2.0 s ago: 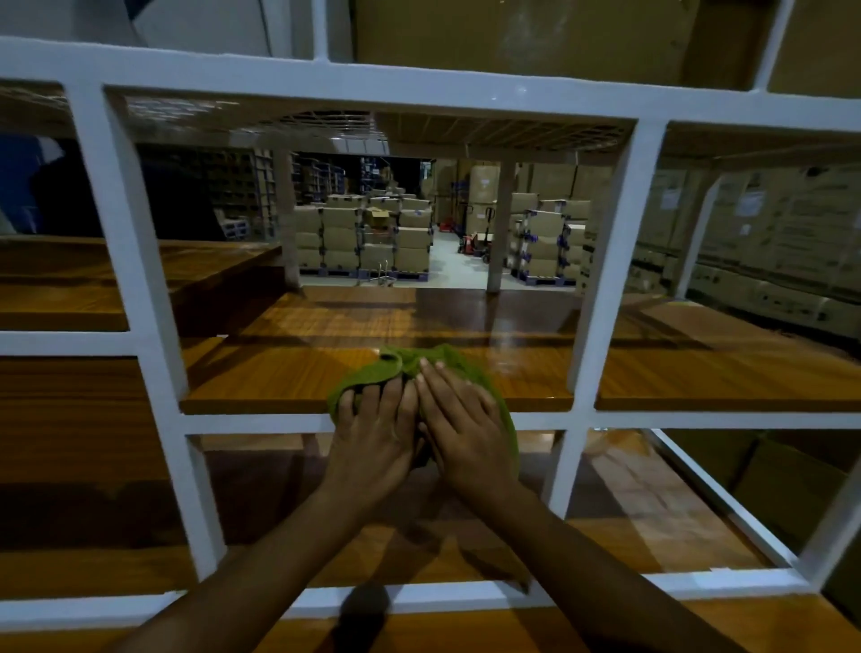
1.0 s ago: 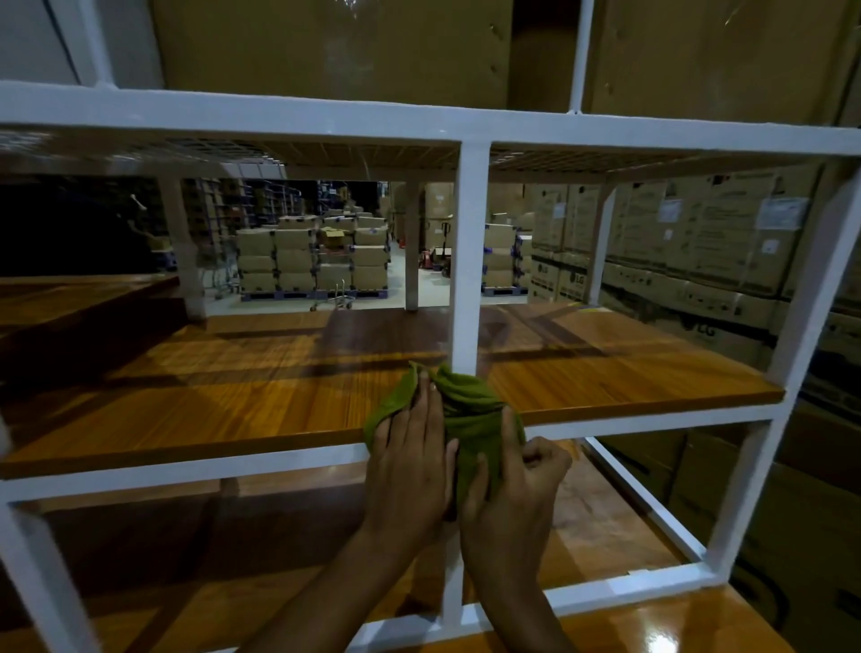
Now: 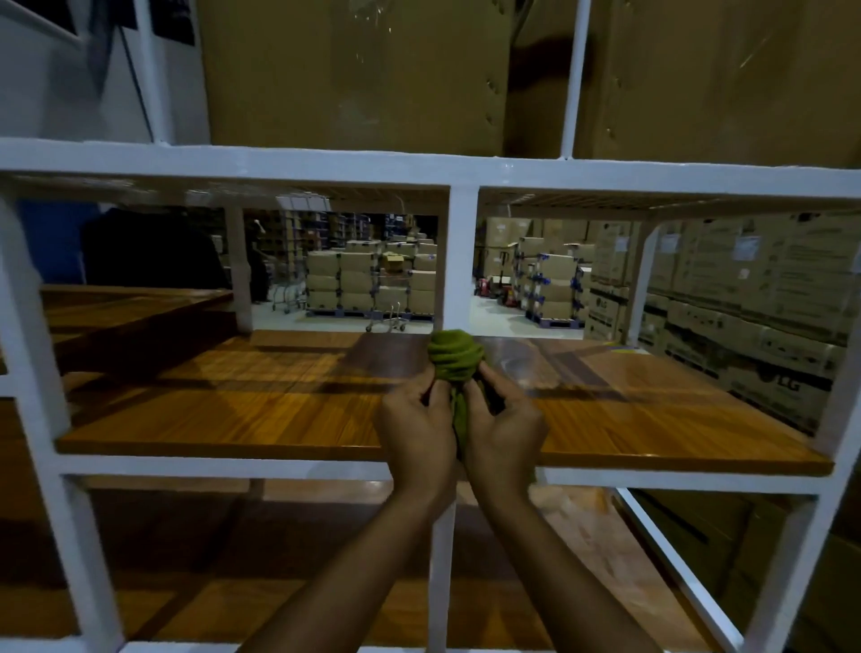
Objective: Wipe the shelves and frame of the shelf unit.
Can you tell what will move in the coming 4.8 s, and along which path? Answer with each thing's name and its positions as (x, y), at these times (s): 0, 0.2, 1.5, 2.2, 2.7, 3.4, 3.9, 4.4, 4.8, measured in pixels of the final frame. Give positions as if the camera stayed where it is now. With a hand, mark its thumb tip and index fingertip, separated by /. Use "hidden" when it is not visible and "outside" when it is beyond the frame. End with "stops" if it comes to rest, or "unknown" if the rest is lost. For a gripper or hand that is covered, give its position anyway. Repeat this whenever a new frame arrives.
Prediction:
green rag: (457, 373) (459, 305) (445, 439) (455, 402) (469, 229) (460, 378) (455, 436) (542, 438) (537, 434)
left hand: (442, 377)/(461, 381) (442, 305)/(461, 301) (431, 454)/(442, 453) (435, 410)/(455, 412) (446, 242)/(438, 208) (453, 388)/(443, 334) (463, 473)/(459, 430) (537, 465)/(520, 437) (531, 474)/(512, 414)
right hand: (471, 380)/(479, 354) (476, 314)/(484, 296) (476, 456)/(467, 446) (472, 419)/(465, 399) (476, 246)/(474, 225) (467, 368)/(467, 371) (470, 461)/(470, 461) (580, 451)/(583, 465) (525, 441)/(516, 431)

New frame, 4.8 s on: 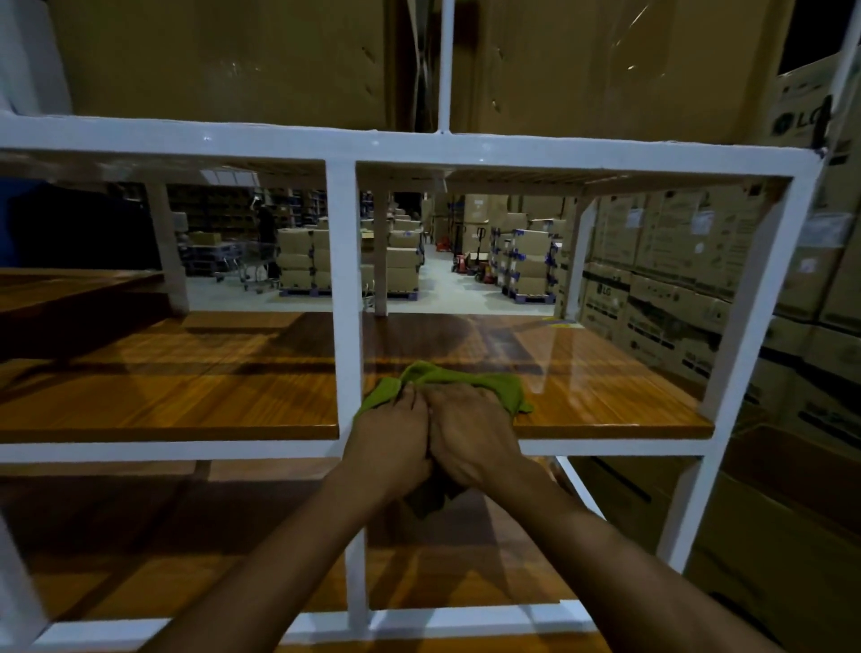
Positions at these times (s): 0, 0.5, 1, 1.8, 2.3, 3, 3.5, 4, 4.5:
green rag: (444, 408) (510, 423) (457, 418) (514, 412) (608, 422) (630, 417) (606, 395) (590, 366) (568, 348)
left hand: (433, 447)/(425, 389) (485, 443)/(501, 391) (417, 477)/(419, 397) (488, 434)/(483, 371) (589, 456)/(576, 400) (603, 417)/(589, 418) (601, 414)/(589, 403) (617, 431)/(592, 410) (616, 422)/(587, 403)
right hand: (428, 415)/(426, 405) (498, 449)/(506, 395) (428, 462)/(424, 397) (483, 398)/(480, 385) (601, 427)/(577, 397) (595, 394)/(586, 382) (576, 373)/(582, 360) (561, 361)/(565, 344) (541, 345)/(549, 332)

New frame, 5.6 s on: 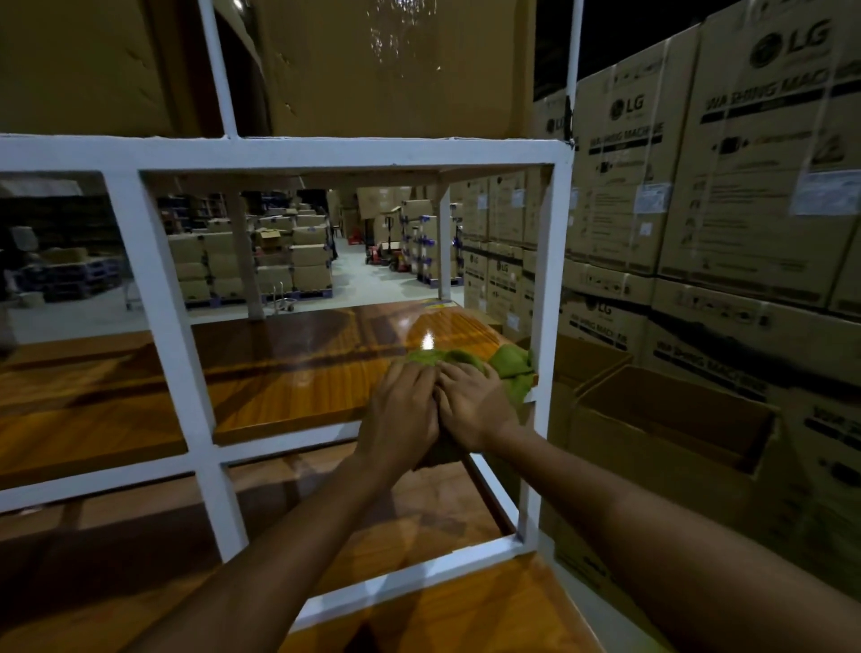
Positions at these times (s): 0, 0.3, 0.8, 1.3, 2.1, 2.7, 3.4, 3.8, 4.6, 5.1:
green rag: (464, 384) (481, 373) (498, 374) (538, 380) (548, 239) (549, 243) (542, 350) (549, 268) (547, 249) (542, 354)
left hand: (433, 393)/(437, 387) (479, 422)/(473, 363) (490, 396)/(487, 377) (537, 381)/(541, 379) (547, 229)/(548, 227) (543, 235)/(547, 234) (540, 344)/(550, 341) (545, 264)/(557, 263) (545, 246)/(542, 238) (539, 354)/(542, 345)
right hand: (433, 386)/(426, 373) (470, 370)/(465, 363) (489, 386)/(482, 372) (551, 396)/(548, 382) (563, 244)/(553, 234) (564, 246)/(555, 240) (551, 357)/(547, 342) (561, 277)/(558, 261) (562, 260)/(556, 245) (552, 374)/(550, 358)

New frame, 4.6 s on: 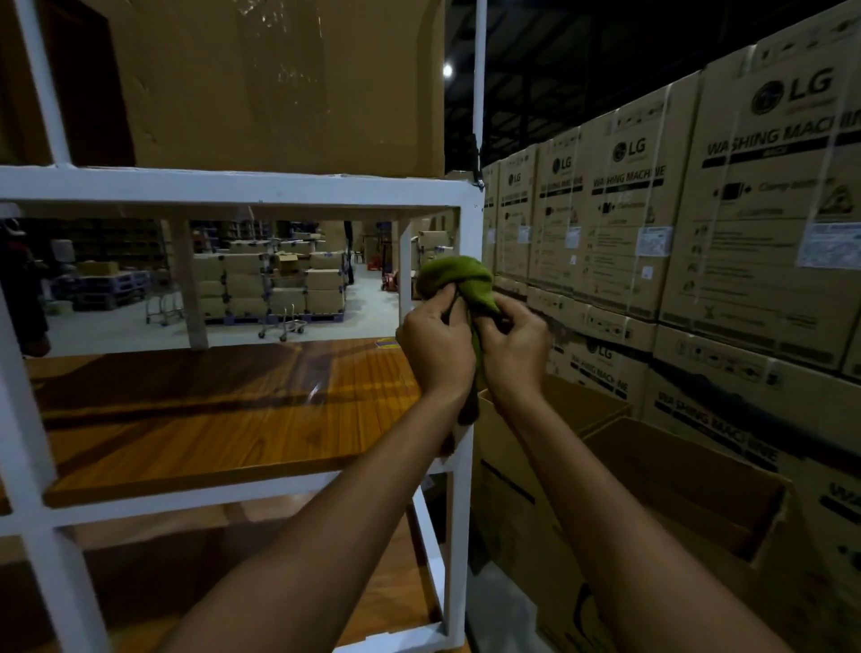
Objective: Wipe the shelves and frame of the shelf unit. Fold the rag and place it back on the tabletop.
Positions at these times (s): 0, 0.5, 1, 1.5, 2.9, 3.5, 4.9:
green rag: (463, 299) (459, 417) (443, 485) outside outside outside outside
left hand: (456, 295)/(457, 286) (452, 417)/(459, 406) (435, 462)/(442, 431) outside outside outside outside
right hand: (481, 311)/(475, 294) (472, 440)/(469, 422) (445, 493)/(436, 478) outside outside outside outside

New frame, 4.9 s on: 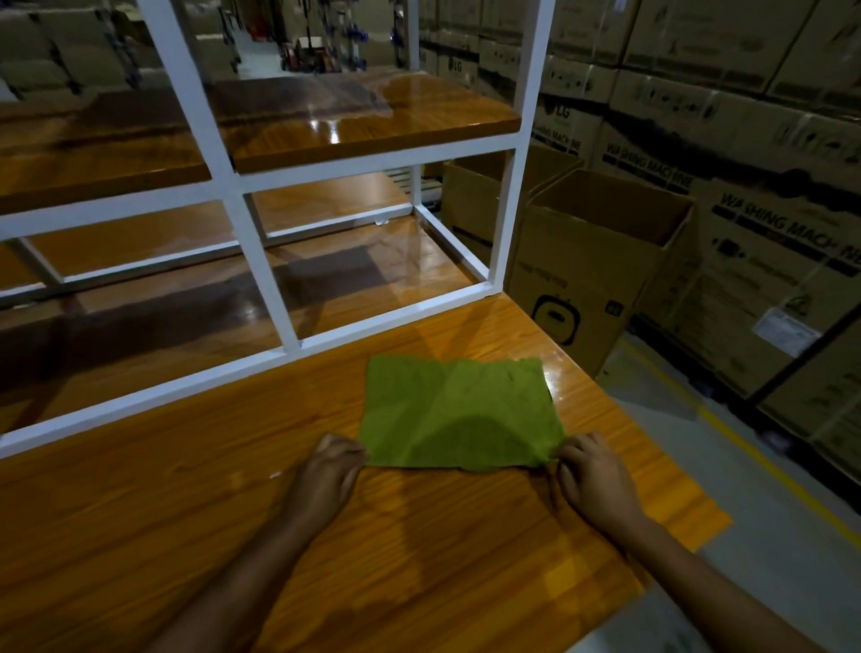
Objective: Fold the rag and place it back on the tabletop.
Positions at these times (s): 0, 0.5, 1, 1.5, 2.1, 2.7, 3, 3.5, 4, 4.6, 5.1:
green rag: (460, 413) (457, 387) (453, 382) (456, 386) (470, 386) (514, 383) (508, 385) (506, 387) (522, 387) (566, 386) (566, 392)
left hand: (363, 462)/(369, 460) (357, 370)/(362, 372) (372, 372)/(368, 369) (369, 402)/(366, 409) (398, 377)/(393, 359) (498, 399)/(495, 372) (494, 417)/(497, 385) (473, 413)/(481, 401) (504, 397)/(498, 368) (540, 390)/(544, 361) (542, 390)/(550, 357)
right hand: (567, 467)/(555, 463) (555, 367)/(553, 373) (536, 372)/(549, 353) (545, 400)/(551, 392) (498, 402)/(498, 398) (539, 383)/(535, 372) (535, 376)/(543, 386) (546, 389)/(550, 369) (531, 405)/(522, 380) (570, 403)/(573, 380) (564, 408)/(576, 380)

